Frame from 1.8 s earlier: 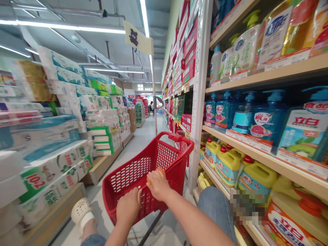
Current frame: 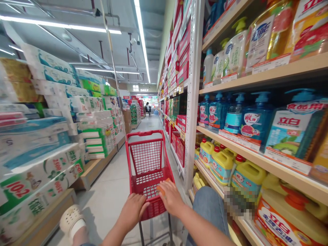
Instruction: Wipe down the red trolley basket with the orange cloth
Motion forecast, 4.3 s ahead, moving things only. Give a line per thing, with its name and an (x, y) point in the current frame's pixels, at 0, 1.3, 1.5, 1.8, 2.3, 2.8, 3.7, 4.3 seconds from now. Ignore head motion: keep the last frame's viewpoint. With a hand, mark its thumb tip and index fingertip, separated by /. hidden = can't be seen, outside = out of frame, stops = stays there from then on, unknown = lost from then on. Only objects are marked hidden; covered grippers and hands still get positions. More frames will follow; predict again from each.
red shopping trolley with flag: (150, 174) (139, 173) (134, 175) (128, 180) (129, 183) (135, 186) (141, 181) (145, 175)
orange cloth: (166, 182) (161, 183) (167, 179) (158, 178) (154, 174) (151, 172) (150, 167) (160, 164)
left hand: (149, 201)/(145, 205) (158, 184)/(154, 183) (148, 180)/(143, 180) (147, 180)/(143, 182) (140, 180)/(137, 182) (137, 181)/(136, 177) (128, 183)/(121, 191) (142, 182)/(137, 183)
right hand: (162, 192)/(159, 184) (162, 187)/(164, 177) (169, 181)/(169, 175) (159, 179)/(160, 172) (155, 176)/(156, 168) (150, 176)/(151, 168) (152, 168)/(149, 165) (162, 165)/(158, 159)

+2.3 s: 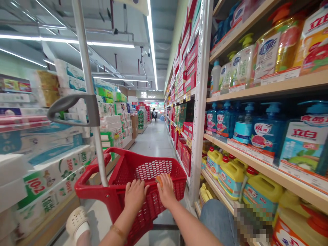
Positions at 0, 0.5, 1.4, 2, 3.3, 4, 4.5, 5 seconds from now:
red shopping trolley with flag: (136, 188) (141, 191) (148, 186) (152, 181) (148, 182) (153, 184) (154, 184) (151, 182)
orange cloth: (159, 180) (157, 178) (156, 173) (167, 171) (152, 174) (162, 166) (161, 171) (161, 170)
left hand: (147, 185)/(144, 188) (144, 186)/(144, 182) (136, 188)/(129, 195) (149, 188)/(144, 188) (138, 173)/(135, 175) (144, 181)/(139, 189) (147, 182)/(144, 192) (162, 174)/(160, 180)
right hand: (161, 183)/(162, 175) (156, 183)/(157, 174) (159, 174)/(155, 170) (169, 172)/(165, 165) (152, 177)/(155, 166) (160, 169)/(159, 163) (159, 176)/(158, 165) (163, 168)/(161, 160)

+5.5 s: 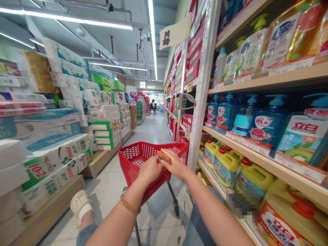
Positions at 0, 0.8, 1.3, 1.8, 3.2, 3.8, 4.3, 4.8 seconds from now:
red shopping trolley with flag: (149, 169) (149, 168) (148, 168) (149, 169) (142, 173) (142, 175) (145, 176) (146, 175)
orange cloth: (163, 156) (162, 160) (162, 158) (161, 157) (174, 161) (174, 160) (173, 158) (160, 163)
left hand: (162, 162)/(162, 164) (159, 156)/(161, 164) (159, 155)/(161, 163) (157, 158)/(158, 165) (152, 165)/(150, 171) (153, 169)/(148, 174) (147, 174)/(141, 180) (140, 179)/(133, 186)
right hand: (161, 161)/(160, 149) (158, 176)/(158, 152) (159, 163)/(159, 147) (164, 159)/(159, 150) (170, 164)/(171, 153) (174, 160)/(174, 152) (173, 158)/(172, 152) (160, 165)/(161, 157)

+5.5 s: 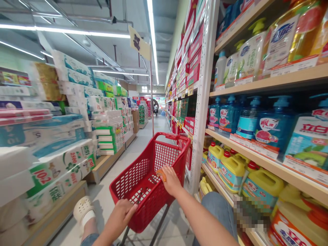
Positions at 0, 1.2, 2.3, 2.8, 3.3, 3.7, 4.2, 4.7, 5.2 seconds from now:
red shopping trolley with flag: (151, 179) (159, 176) (152, 170) (143, 173) (137, 179) (139, 182) (142, 182) (146, 180) (149, 177)
orange cloth: (161, 175) (177, 190) (170, 189) (174, 185) (179, 177) (168, 176) (167, 172) (156, 174) (162, 167)
left hand: (141, 203)/(135, 216) (157, 202)/(152, 205) (169, 192)/(166, 190) (166, 182)/(162, 183) (156, 178)/(151, 181) (154, 177)/(150, 180) (147, 176)/(145, 177) (132, 175)/(132, 172) (132, 179)/(130, 180)
right hand: (161, 176)/(160, 168) (177, 193)/(173, 182) (172, 190)/(171, 179) (174, 187)/(175, 177) (177, 179)/(177, 172) (168, 177)/(168, 169) (165, 173)/(165, 166) (155, 175)/(155, 167) (159, 169)/(159, 163)

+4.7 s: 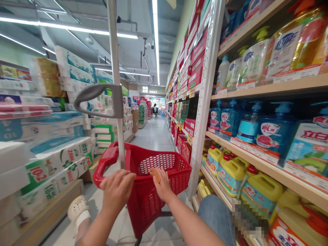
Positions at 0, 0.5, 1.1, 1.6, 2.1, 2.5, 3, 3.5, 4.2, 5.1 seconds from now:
red shopping trolley with flag: (146, 181) (149, 178) (149, 174) (149, 173) (150, 171) (151, 173) (153, 174) (155, 173) (152, 176) (149, 179)
orange cloth: (156, 175) (162, 169) (160, 175) (162, 174) (155, 172) (165, 168) (163, 162) (154, 165) (164, 166) (170, 168)
left hand: (132, 175)/(132, 172) (132, 179)/(130, 180) (132, 176)/(134, 184) (158, 174)/(155, 181) (151, 162)/(150, 165) (143, 161)/(141, 162) (147, 165)/(143, 173) (151, 170)/(148, 175) (150, 170)/(153, 176) (149, 169)/(150, 175)
right hand: (155, 176)/(154, 168) (159, 170)/(159, 164) (158, 174)/(159, 164) (161, 175)/(158, 166) (155, 172)/(157, 160) (163, 170)/(166, 158) (162, 164)/(165, 154) (156, 163)/(158, 155) (162, 166)/(162, 161) (169, 168)/(172, 161)

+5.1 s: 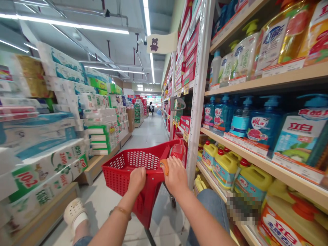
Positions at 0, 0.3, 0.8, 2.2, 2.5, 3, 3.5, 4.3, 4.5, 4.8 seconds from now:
red shopping trolley with flag: (143, 178) (140, 178) (141, 181) (147, 178) (153, 175) (159, 174) (157, 169) (150, 170) (146, 170) (140, 172)
orange cloth: (165, 166) (157, 172) (161, 166) (154, 177) (161, 180) (169, 186) (174, 182) (173, 185) (167, 187) (174, 183)
left hand: (144, 168)/(146, 174) (143, 168)/(143, 175) (142, 175)/(141, 180) (137, 203)/(136, 209) (144, 206)/(144, 204) (148, 196)/(146, 199) (156, 194)/(156, 197) (158, 186)/(157, 183) (161, 185)/(159, 184) (151, 178)/(150, 178)
right hand: (163, 166)/(166, 158) (155, 173)/(158, 162) (160, 167)/(163, 159) (153, 179)/(153, 170) (159, 182)/(158, 173) (169, 188)/(168, 178) (173, 185)/(175, 176) (172, 186)/(172, 177) (167, 189)/(169, 178) (173, 184)/(175, 175)

